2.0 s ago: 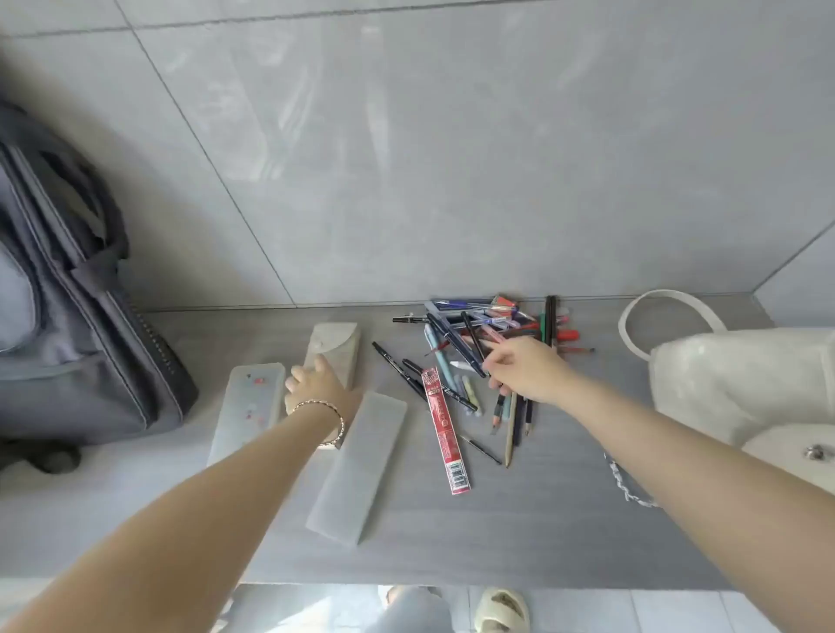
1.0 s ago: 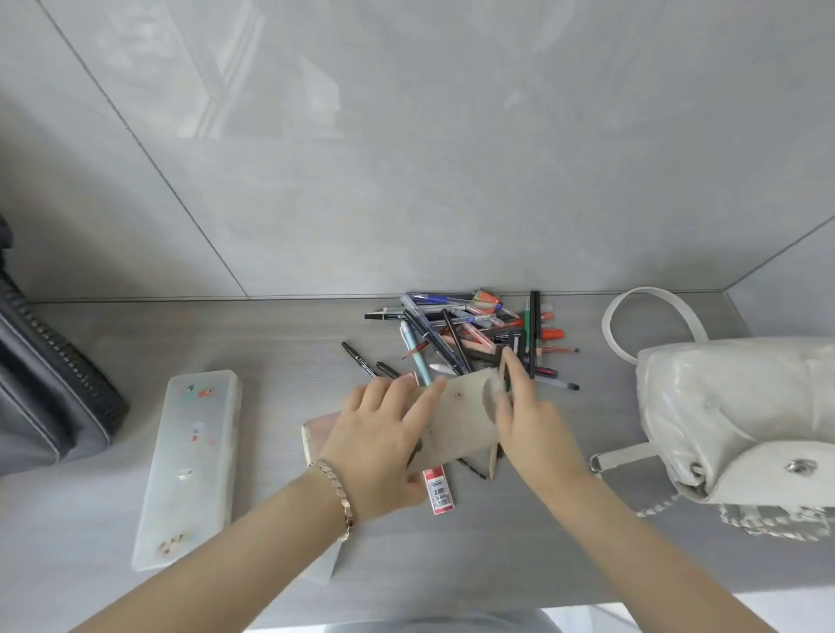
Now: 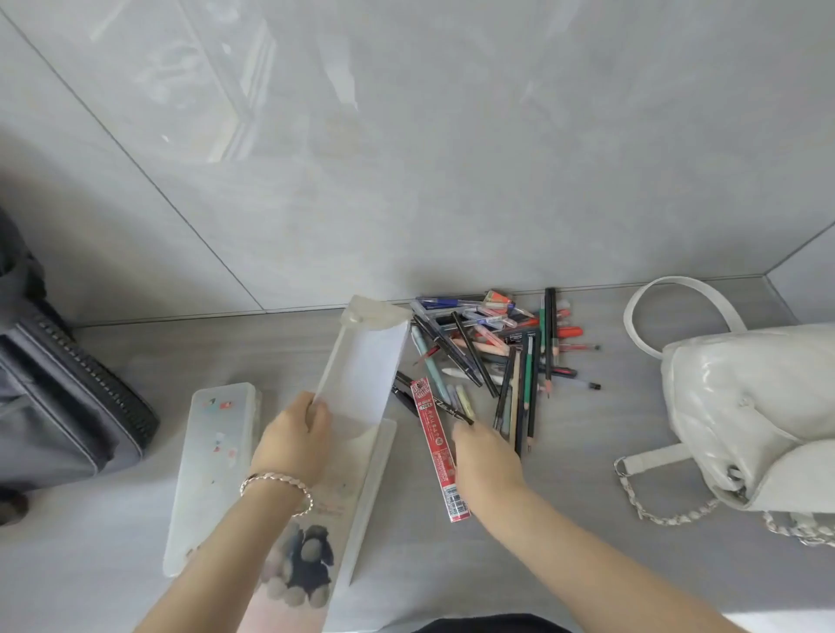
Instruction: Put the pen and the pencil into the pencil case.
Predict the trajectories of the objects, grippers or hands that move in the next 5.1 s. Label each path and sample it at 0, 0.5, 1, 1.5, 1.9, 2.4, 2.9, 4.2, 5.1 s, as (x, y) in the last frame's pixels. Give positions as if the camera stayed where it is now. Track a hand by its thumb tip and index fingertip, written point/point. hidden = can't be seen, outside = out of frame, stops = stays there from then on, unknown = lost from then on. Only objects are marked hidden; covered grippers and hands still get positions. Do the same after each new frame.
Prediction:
cartoon-print sliding pencil case: (333, 470) (319, 489) (332, 479) (368, 498) (391, 488) (399, 494) (401, 509) (308, 481) (389, 478)
red refill packet: (438, 449) (438, 449) (425, 405) (453, 353) (423, 399) (437, 409) (434, 464) (340, 392) (424, 439)
thin black pen refill: (475, 473) (468, 473) (482, 409) (498, 335) (463, 379) (474, 368) hidden hidden hidden
bunch of black marker pens: (408, 392) (408, 392) (408, 392) (408, 392) (408, 392) (408, 392) (408, 392) (380, 388) (412, 389)
left hand: (317, 399)/(319, 425) (300, 426)/(294, 455) (311, 416)/(317, 439) (366, 422)/(368, 447) (381, 411)/(384, 443) (389, 411)/(386, 442) (393, 418)/(395, 430) (291, 412)/(286, 442) (384, 399)/(380, 431)
right hand: (464, 445)/(457, 434) (457, 468)/(444, 430) (413, 435)/(439, 408) (460, 345)/(447, 339) (421, 399)/(442, 373) (465, 363)/(458, 338) (426, 406)/(454, 324) (407, 389)/(383, 388) (418, 350)/(425, 324)

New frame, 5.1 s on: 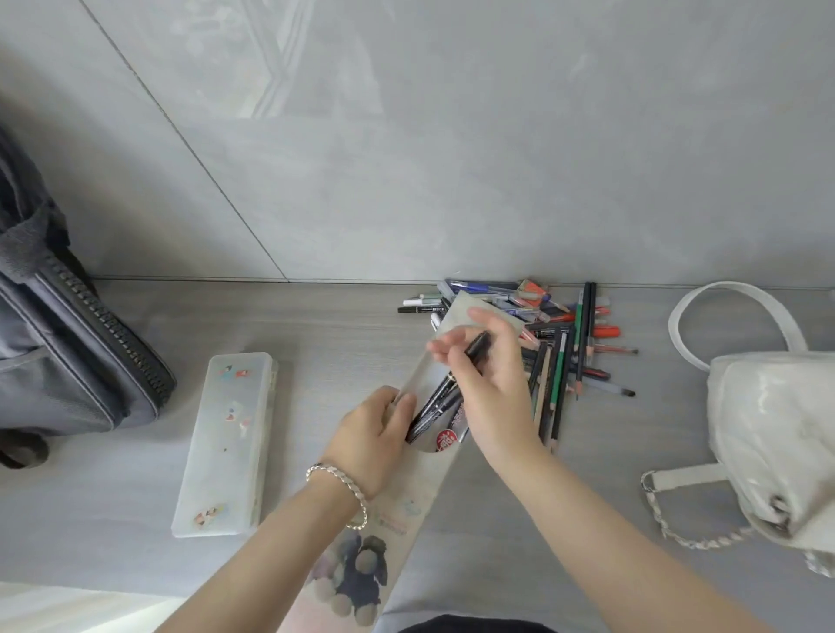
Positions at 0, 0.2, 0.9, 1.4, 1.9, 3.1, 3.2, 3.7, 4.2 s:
cartoon-print sliding pencil case: (407, 472) (413, 477) (366, 435) (370, 431) (391, 452) (426, 474) (426, 474) (444, 483) (435, 469)
red refill packet: (447, 436) (454, 446) (408, 353) (404, 349) (432, 374) (497, 360) (497, 363) hidden hidden
bunch of black marker pens: (446, 389) (439, 409) (380, 366) (380, 365) (407, 384) (442, 403) (440, 404) (451, 424) (444, 399)
bunch of black and grey-blue pens: hidden hidden (481, 331) (455, 310) (504, 318) (468, 407) (466, 410) (471, 430) (472, 408)
left hand: (407, 389)/(402, 422) (414, 393)/(407, 428) (349, 356)/(353, 393) (348, 355)/(351, 391) (375, 372)/(377, 409) (413, 386)/(416, 427) (413, 387)/(416, 425) (434, 395)/(428, 437) (422, 386)/(420, 428)
right hand: (451, 341)/(461, 314) (431, 364)/(433, 342) (492, 330)/(494, 315) (456, 317)/(470, 303) (479, 279)/(482, 301) (537, 324)/(527, 338) (635, 279)/(615, 290) (473, 366)/(463, 359) (514, 372)/(497, 362)

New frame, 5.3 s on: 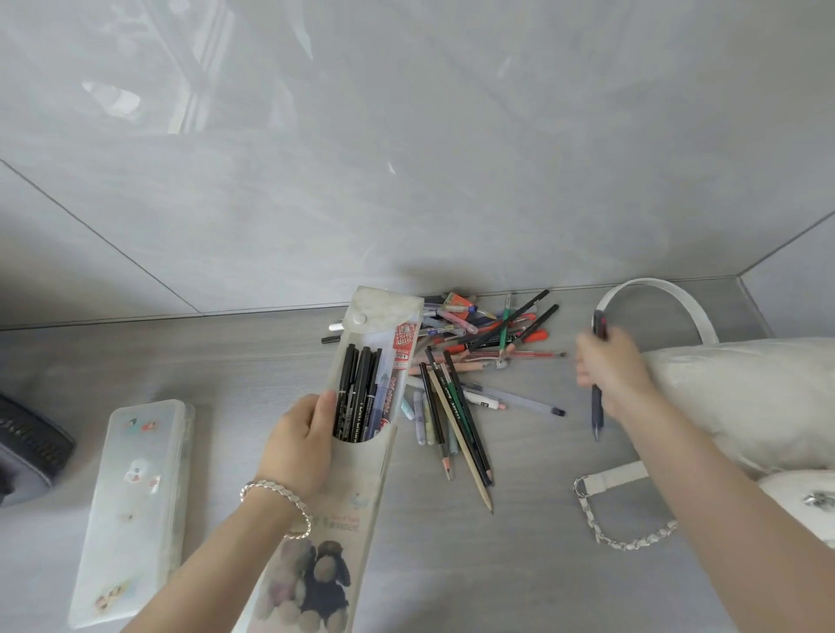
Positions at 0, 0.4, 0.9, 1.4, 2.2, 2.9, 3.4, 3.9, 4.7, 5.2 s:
cartoon-print sliding pencil case: (346, 467) (344, 474) (355, 496) (377, 527) (379, 525) (336, 490) (320, 495) (332, 506) (360, 516) (367, 524)
red refill packet: (401, 352) (402, 362) (422, 376) hidden hidden (404, 357) (384, 363) (393, 371) hidden hidden
bunch of black marker pens: (348, 392) (348, 403) (361, 422) (380, 449) (394, 439) (346, 412) (328, 420) (337, 429) (365, 433) (373, 440)
bunch of black and grey-blue pens: (369, 394) (371, 406) (383, 427) hidden hidden (382, 415) (364, 421) (375, 428) hidden hidden
dark multicolour click pen: (598, 375) (551, 354) (570, 368) (415, 421) (414, 449) (348, 406) (330, 415) (340, 420) (360, 409) (368, 415)
translucent red gel pen: (528, 354) (508, 362) (477, 372) (396, 473) (406, 479) (368, 417) (351, 423) (358, 434) (383, 442) hidden
frosted clear pen with black end: (522, 401) (522, 401) (522, 401) (522, 401) (522, 401) (499, 397) (495, 382) (543, 336) (437, 411) (423, 433)
white pen: (476, 398) (476, 398) (476, 398) (476, 398) (476, 398) (476, 398) (476, 398) (504, 364) (403, 445) (397, 476)
left hand: (326, 385)/(335, 423) (325, 396)/(327, 440) (337, 413)/(342, 445) (361, 432)/(368, 465) (358, 430)/(356, 479) (317, 402)/(318, 450) (300, 413)/(302, 460) (311, 419)/(307, 469) (337, 423)/(341, 463) (349, 432)/(352, 478)
right hand: (580, 338)/(587, 338) (544, 363)/(552, 353) (512, 321)/(516, 333) (377, 444)/(395, 439) (418, 402)/(419, 381) (518, 388)/(505, 367) (501, 407)/(500, 391) (524, 348)/(524, 353) (404, 412)/(414, 365) (410, 423)/(455, 345)

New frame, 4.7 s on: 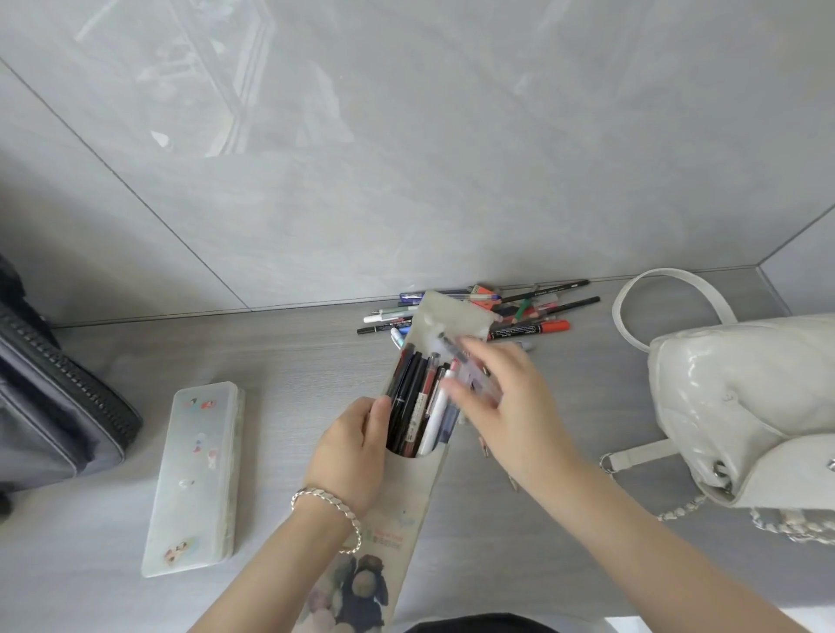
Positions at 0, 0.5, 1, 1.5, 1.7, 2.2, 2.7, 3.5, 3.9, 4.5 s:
cartoon-print sliding pencil case: (401, 472) (407, 477) (406, 472) (380, 432) (373, 432) (366, 444) (396, 474) (401, 487) (399, 485) (411, 495)
red refill packet: hidden hidden hidden (429, 334) (422, 333) (415, 339) hidden hidden (462, 377) hidden
bunch of black marker pens: (403, 399) (411, 404) (410, 399) (378, 371) (371, 371) (362, 379) (400, 404) hidden hidden hidden
dark multicolour click pen: (398, 378) (406, 382) (405, 381) (372, 354) (366, 354) (356, 362) (399, 385) hidden hidden hidden
frosted clear pen with black end: (470, 368) (457, 388) (435, 423) (397, 380) (390, 378) (381, 386) hidden hidden hidden hidden
white pen: (437, 411) (433, 437) (419, 406) (407, 381) (402, 379) (394, 386) (431, 426) (438, 430) (437, 429) (450, 447)
peach pen with clear cap: (500, 339) (500, 339) (500, 339) (500, 339) (453, 304) (459, 268) (439, 382) (403, 403) (407, 403) (414, 410)
red-capped marker: (528, 329) (528, 329) (528, 329) (528, 329) (497, 285) (503, 294) (526, 331) hidden hidden hidden
left hand: (379, 389)/(382, 427) (389, 397)/(393, 437) (389, 397)/(398, 429) (357, 371)/(360, 404) (350, 367)/(354, 402) (343, 378)/(341, 417) (381, 399)/(386, 434) (391, 408)/(374, 454) (392, 406)/(375, 451) (404, 415)/(397, 456)
right hand: (440, 372)/(447, 333) (445, 386)/(484, 314) (431, 404)/(429, 371) (507, 341)/(497, 327) (527, 387)/(517, 355) (536, 336)/(529, 320) (456, 374)/(431, 366) (493, 331)/(483, 287) (507, 345)/(496, 369) (431, 381)/(471, 315)

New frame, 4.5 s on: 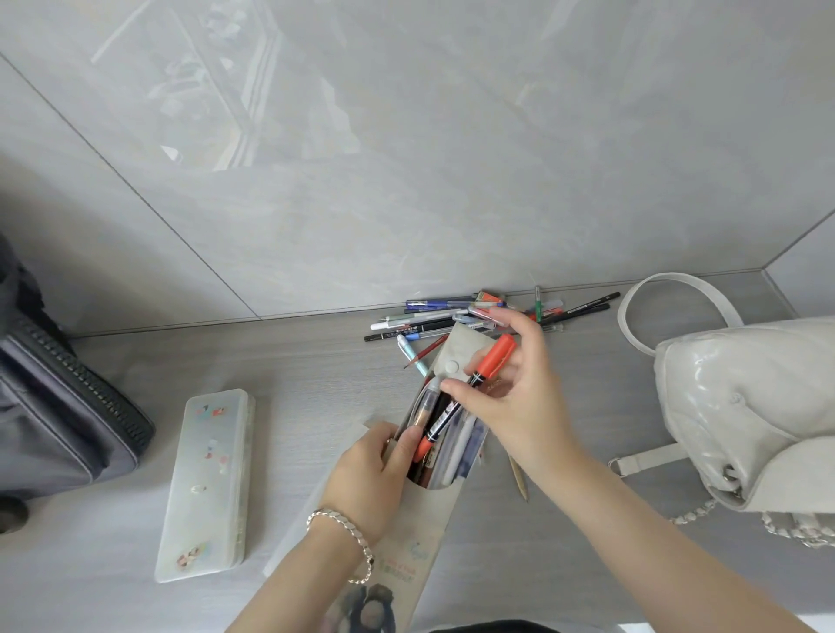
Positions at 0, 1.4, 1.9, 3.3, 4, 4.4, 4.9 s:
cartoon-print sliding pencil case: (420, 499) (379, 444) (387, 460) (410, 500) (422, 521) (419, 517) (420, 511)
white pen: (458, 450) (408, 391) (417, 404) hidden hidden hidden hidden
peach pen with clear cap: (423, 409) (370, 329) (374, 352) (411, 409) (433, 428) (431, 426) (428, 418)
red-capped marker: (463, 397) (380, 374) (388, 391) (424, 427) (437, 448) (435, 443) (434, 435)
bunch of red and clear pens: hidden (503, 323) (528, 296) (511, 399) (486, 429) (504, 411) (502, 415)
left hand: (412, 419)/(405, 460) (360, 377)/(356, 417) (370, 390)/(363, 432) (397, 415)/(397, 445) (413, 432)/(404, 467) (410, 428)/(401, 465) (410, 424)/(400, 460)
right hand: (438, 385)/(476, 320) (525, 339)/(501, 313) (519, 302)/(513, 305) (472, 398)/(467, 413) (455, 427)/(461, 421) (478, 398)/(504, 351) (480, 398)/(539, 324)

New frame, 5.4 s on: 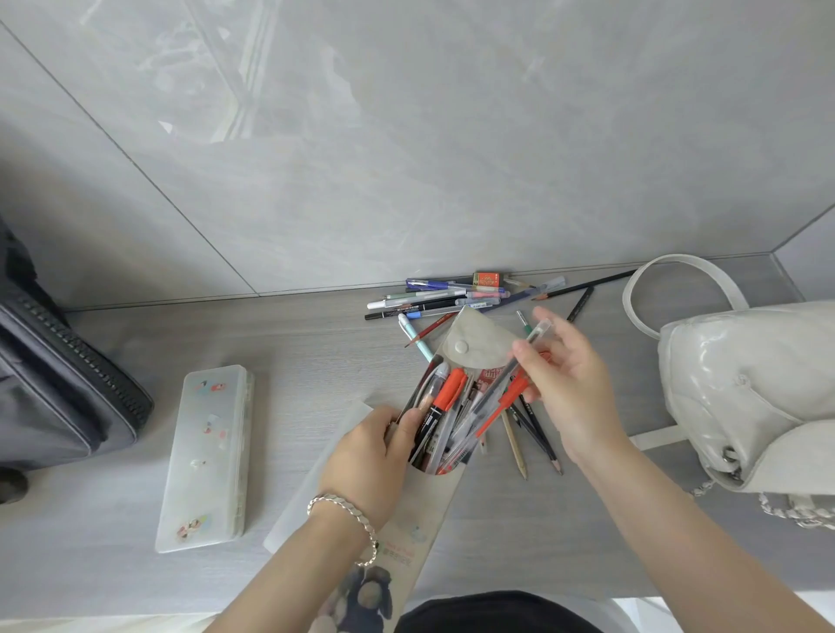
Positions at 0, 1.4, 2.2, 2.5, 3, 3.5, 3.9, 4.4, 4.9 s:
cartoon-print sliding pencil case: (419, 487) (422, 493) (444, 482) (450, 468) (463, 432) (462, 402) (442, 415) (423, 446) (430, 436)
red refill packet: hidden (509, 396) (533, 370) (543, 360) (594, 364) (560, 374) hidden hidden hidden
peach pen with clear cap: (432, 389) (445, 406) (454, 389) (467, 373) (503, 370) hidden hidden hidden hidden
red-capped marker: (437, 414) (448, 427) (462, 409) (470, 396) (512, 381) (499, 364) hidden hidden hidden
bunch of red and clear pens: (493, 399) (469, 452) (478, 441) (492, 421) (528, 403) hidden hidden hidden hidden
left hand: (412, 401)/(404, 437) (418, 412)/(419, 447) (424, 389)/(423, 437) (438, 375)/(434, 424) (454, 500)/(393, 389) (432, 476)/(391, 392) (438, 462)/(412, 375) (394, 494)/(410, 406) (377, 460)/(419, 392)
right hand: (518, 340)/(524, 311) (538, 337)/(532, 331) (481, 379)/(484, 358) (498, 361)/(487, 349) (526, 340)/(537, 342) (490, 370)/(487, 349) (496, 384)/(521, 332) (484, 447)/(484, 423) (493, 431)/(495, 428)

